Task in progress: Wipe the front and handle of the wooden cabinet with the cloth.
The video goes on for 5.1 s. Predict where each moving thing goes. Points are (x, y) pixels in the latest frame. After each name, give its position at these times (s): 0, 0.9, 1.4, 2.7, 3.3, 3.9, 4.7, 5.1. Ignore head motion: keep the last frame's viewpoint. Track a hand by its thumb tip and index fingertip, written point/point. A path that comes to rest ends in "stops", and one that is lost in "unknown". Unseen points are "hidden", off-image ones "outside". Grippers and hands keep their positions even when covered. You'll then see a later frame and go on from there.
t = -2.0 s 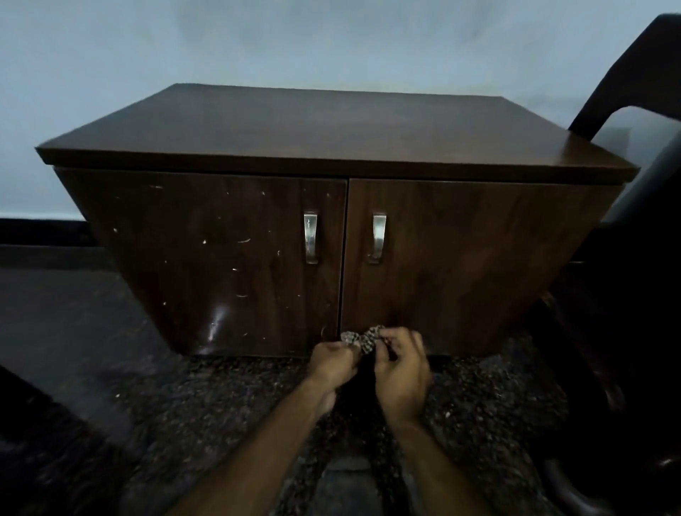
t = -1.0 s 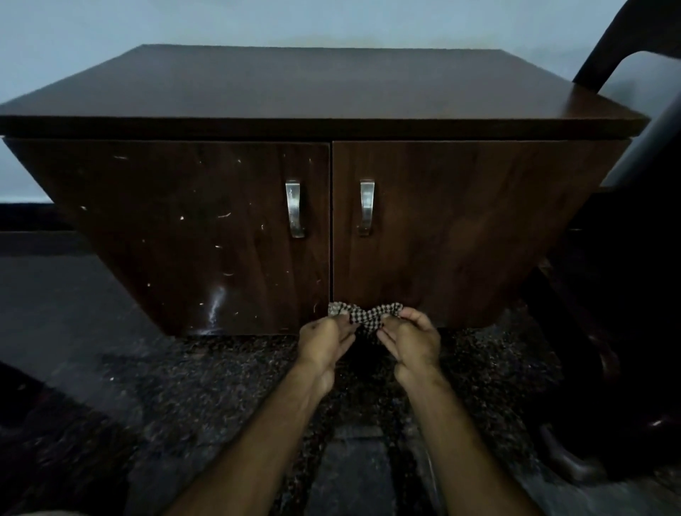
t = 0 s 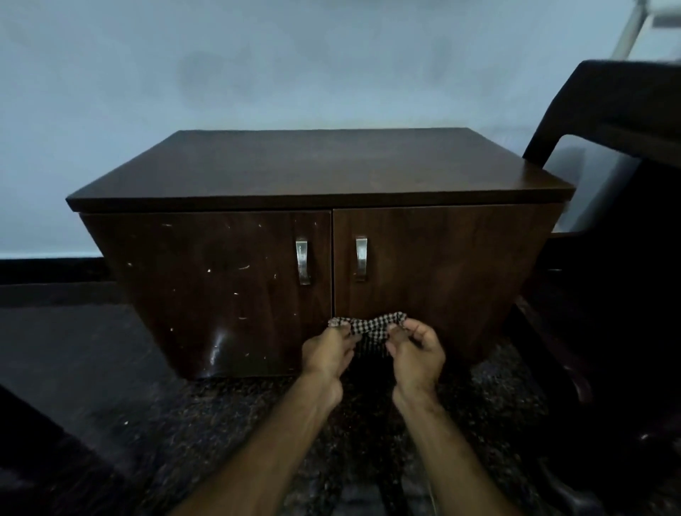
black and white checkered cloth: (369, 331) (358, 231) (356, 242) (364, 293) (342, 296) (376, 319) (417, 236) (362, 229)
left hand: (351, 331)/(357, 329) (334, 230)/(343, 224) (330, 240)/(342, 240) (350, 290)/(362, 297) (328, 302)/(339, 297) (361, 313)/(374, 328) (399, 244)/(417, 242) (346, 245)/(364, 243)
right hand: (390, 327)/(400, 323) (379, 217)/(402, 209) (364, 252)/(397, 229) (384, 304)/(372, 280) (367, 312)/(351, 283) (399, 336)/(387, 312) (443, 240)/(444, 211) (392, 218)/(373, 201)

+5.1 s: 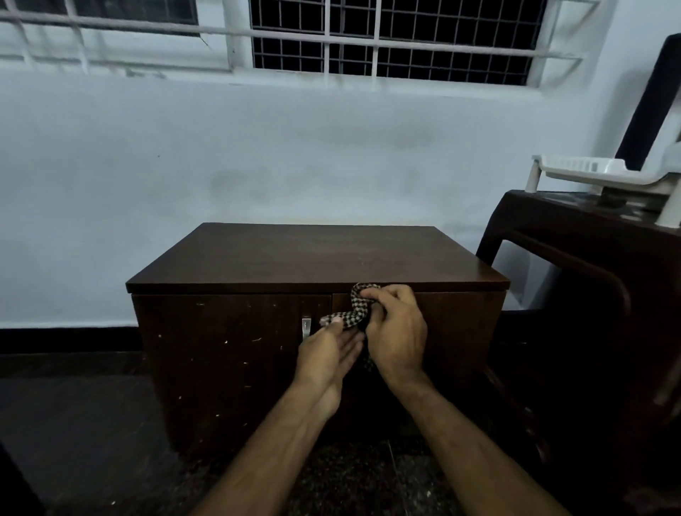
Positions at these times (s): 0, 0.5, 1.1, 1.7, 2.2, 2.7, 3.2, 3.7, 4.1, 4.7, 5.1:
black and white checkered cloth: (354, 312) (321, 327) (340, 322) (343, 369) (355, 395) (359, 408) (354, 348) (366, 375) (353, 348) (362, 357) (352, 364)
left hand: (342, 325)/(356, 322) (319, 346)/(332, 339) (328, 336)/(342, 333) (321, 367)/(332, 369) (334, 341)/(356, 354) (347, 363)/(358, 351) (337, 325)/(324, 324) (357, 343)/(351, 337) (341, 331)/(335, 325) (344, 349)/(339, 344) (338, 364)/(333, 360)
right hand: (377, 304)/(362, 291) (326, 329)/(315, 318) (362, 318)/(347, 303) (365, 370)/(359, 358) (360, 368)/(368, 324) (365, 377)/(362, 345) (377, 319)/(360, 301) (382, 362)/(374, 332) (370, 348)/(364, 314) (386, 342)/(377, 323) (373, 348)/(367, 332)

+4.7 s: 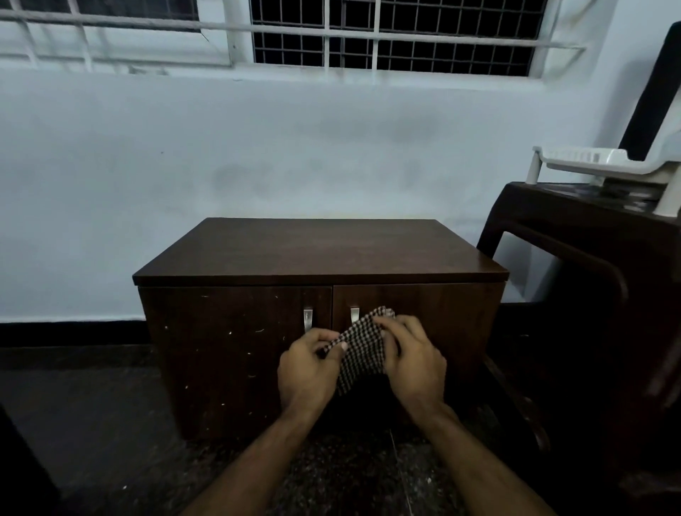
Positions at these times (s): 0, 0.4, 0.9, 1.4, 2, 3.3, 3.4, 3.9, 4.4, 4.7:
black and white checkered cloth: (362, 347) (352, 355) (348, 410) (348, 445) (365, 408) (255, 316) (243, 318) (256, 310) (183, 302) (183, 310)
left hand: (344, 339)/(340, 335) (338, 354)/(333, 351) (331, 403)/(324, 407) (331, 436)/(328, 440) (340, 399)/(342, 394) (230, 320)/(227, 316) (218, 319)/(213, 315) (226, 304)/(220, 298) (160, 289)/(140, 283) (165, 292)/(144, 287)
right hand: (385, 333)/(377, 315) (372, 339)/(367, 324) (366, 401)/(358, 388) (369, 426)/(361, 421) (379, 401)/(395, 397) (273, 305)/(277, 294) (265, 303)/(268, 295) (282, 292)/(288, 288) (209, 286)/(224, 278) (203, 282)/(224, 290)

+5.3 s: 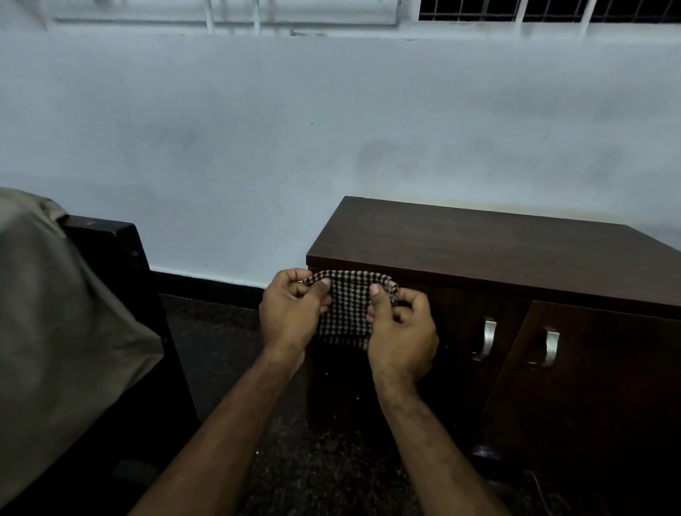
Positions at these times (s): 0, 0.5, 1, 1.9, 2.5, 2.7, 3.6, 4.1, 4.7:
black and white checkered cloth: (349, 306) (341, 374) (334, 427) (355, 425) (395, 446) (409, 452) (442, 392) (416, 404) (398, 400)
left hand: (324, 279)/(312, 275) (318, 357)/(309, 355) (316, 414)/(310, 409) (340, 410)/(334, 409) (373, 437)/(371, 428) (387, 451)/(385, 436) (419, 418)/(409, 383) (392, 399)/(387, 388) (374, 379)/(370, 374)
right hand: (379, 282)/(395, 293) (366, 362)/(382, 371) (352, 418)/(366, 430) (378, 420)/(387, 432) (419, 442)/(428, 445) (431, 448)/(442, 454) (474, 380)/(484, 389) (444, 399)/(455, 408) (424, 395)/(431, 398)

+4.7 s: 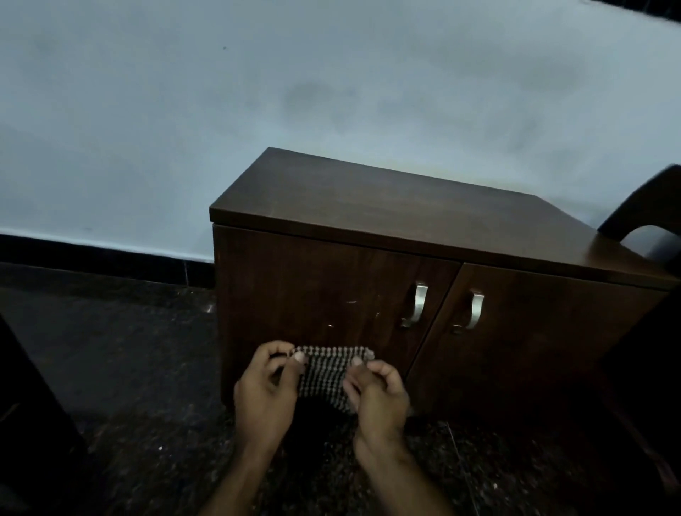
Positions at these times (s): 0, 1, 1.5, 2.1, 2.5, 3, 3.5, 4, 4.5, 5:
black and white checkered cloth: (326, 373) (350, 293) (351, 287) (309, 283) (273, 291) (254, 330) (319, 416) (349, 379) (268, 275) (239, 363)
left hand: (299, 353)/(294, 348) (323, 268)/(312, 258) (320, 261)/(318, 254) (272, 257)/(269, 250) (235, 262)/(230, 257) (219, 310)/(216, 306) (295, 402)/(291, 397) (323, 357)/(320, 356) (229, 241)/(219, 237) (209, 347)/(204, 342)
right hand: (353, 365)/(361, 367) (380, 277)/(386, 272) (384, 268)/(386, 264) (344, 259)/(347, 258) (309, 268)/(311, 267) (281, 314)/(283, 312) (335, 411)/(340, 410) (374, 371)/(377, 371) (303, 254)/(311, 251) (261, 355)/(264, 355)

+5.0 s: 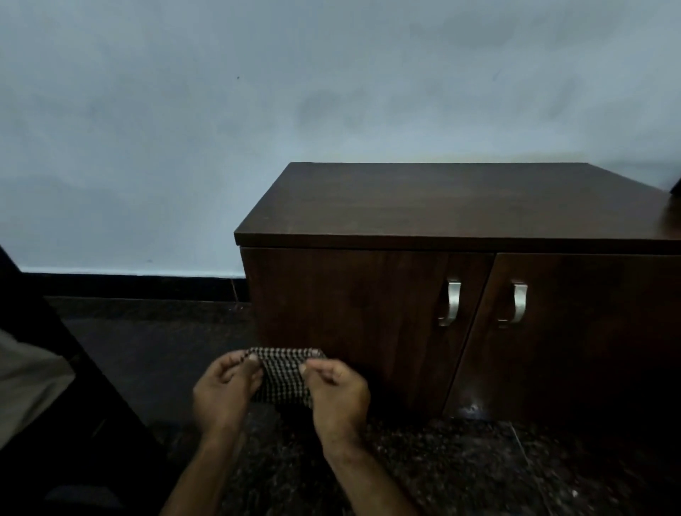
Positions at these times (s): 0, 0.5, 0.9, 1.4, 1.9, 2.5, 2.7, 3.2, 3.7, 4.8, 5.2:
black and white checkered cloth: (282, 375) (362, 399) (418, 374) (429, 372) (438, 363) (443, 359) (446, 351) (453, 335) (452, 333) (433, 382) (425, 358)
left hand: (254, 361)/(250, 356) (337, 387)/(331, 383) (395, 348)/(389, 342) (408, 346)/(404, 343) (429, 326)/(408, 338) (431, 316)/(417, 327) (435, 310)/(422, 322) (438, 294)/(423, 303) (444, 292)/(420, 302) (423, 353)/(411, 365) (410, 333)/(399, 345)
right hand: (302, 365)/(303, 366) (383, 398)/(394, 397) (444, 362)/(459, 347) (448, 363)/(453, 357) (454, 324)/(455, 334) (460, 319)/(454, 321) (462, 317)/(459, 321) (463, 296)/(466, 298) (460, 280)/(466, 289) (452, 351)/(455, 363) (442, 331)/(454, 339)

